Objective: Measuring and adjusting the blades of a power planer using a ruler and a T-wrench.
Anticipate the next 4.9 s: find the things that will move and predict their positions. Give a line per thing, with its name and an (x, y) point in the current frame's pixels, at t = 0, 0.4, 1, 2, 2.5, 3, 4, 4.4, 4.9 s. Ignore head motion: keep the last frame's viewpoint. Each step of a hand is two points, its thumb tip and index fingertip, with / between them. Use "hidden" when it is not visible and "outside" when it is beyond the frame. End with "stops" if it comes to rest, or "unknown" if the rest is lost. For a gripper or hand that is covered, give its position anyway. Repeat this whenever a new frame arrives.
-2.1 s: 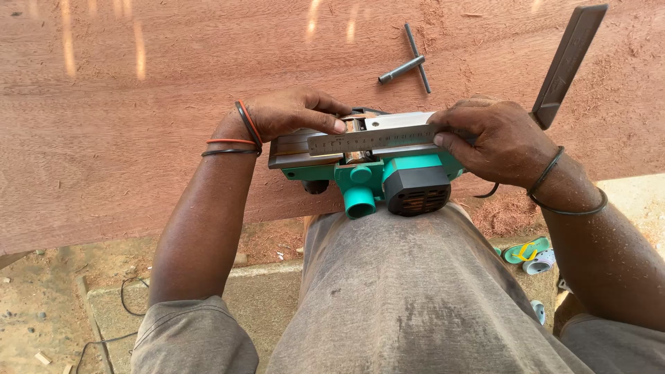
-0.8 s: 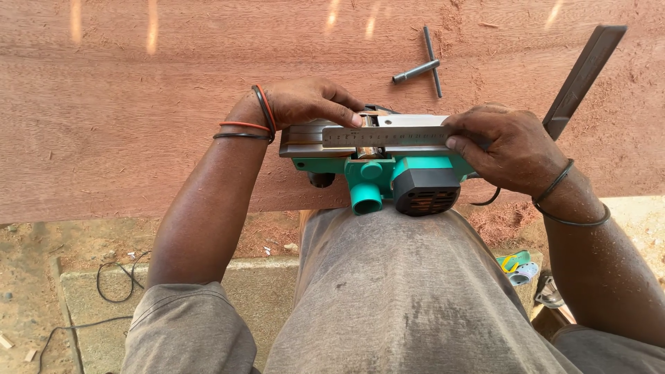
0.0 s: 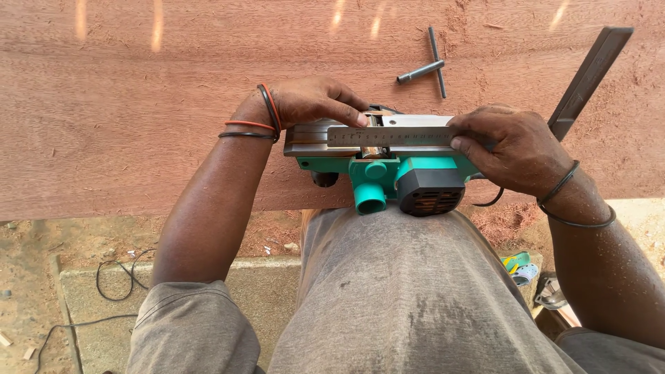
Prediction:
steel L-shaped square ruler: (410, 136) (409, 137) (409, 136) (409, 137) (409, 137) (410, 138) (410, 138) (409, 134) (406, 115)
left hand: (363, 128)/(367, 111) (362, 128)/(364, 109) (361, 127)/(361, 106) (360, 128)/(361, 109) (361, 129)/(362, 108) (361, 130)/(363, 109) (361, 128)/(364, 110) (366, 112)/(361, 106) (355, 100)/(346, 111)
right hand: (456, 143)/(452, 130) (455, 143)/(451, 130) (456, 142)/(452, 130) (456, 144)/(450, 131) (456, 145)/(451, 132) (456, 145)/(451, 130) (455, 145)/(451, 130) (455, 143)/(451, 129) (447, 124)/(444, 109)

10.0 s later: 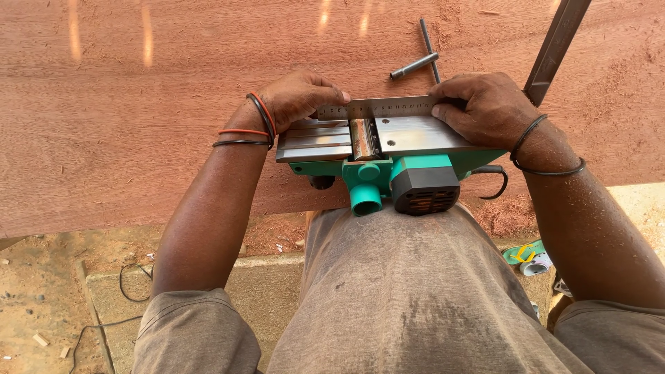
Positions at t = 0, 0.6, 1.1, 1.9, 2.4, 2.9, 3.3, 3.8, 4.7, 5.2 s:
steel L-shaped square ruler: (398, 107) (399, 107) (399, 107) (400, 112) (403, 138) stops
left hand: (347, 102)/(338, 109) (347, 102)/(342, 106) (347, 101)/(340, 107) (350, 99)/(347, 103) (356, 124)/(357, 127) stops
right hand: (437, 112)/(433, 99) (437, 113)/(432, 102) (438, 113)/(432, 102) (442, 118)/(439, 102) (448, 143)/(443, 128) stops

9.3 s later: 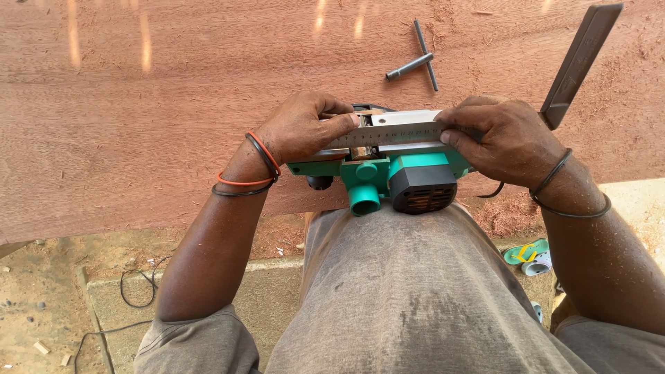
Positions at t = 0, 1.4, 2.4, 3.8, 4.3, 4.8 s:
steel L-shaped square ruler: (400, 133) (399, 133) (394, 107) stops
left hand: (354, 123)/(350, 121) (357, 121)/(348, 119) (351, 89)/(330, 116) stops
right hand: (445, 136)/(439, 123) (444, 137)/(439, 124) (433, 111)/(430, 99) stops

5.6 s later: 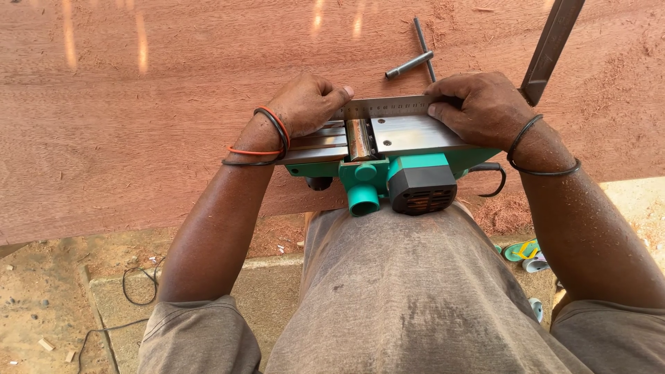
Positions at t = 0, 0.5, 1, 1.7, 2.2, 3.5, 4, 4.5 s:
left hand: (352, 89)/(325, 119) (352, 90)/(324, 121) (353, 91)/(328, 120) (354, 91)/(328, 120) (354, 91)/(325, 121) (356, 92)/(336, 117) (355, 92)/(332, 118) (355, 79)/(345, 101)

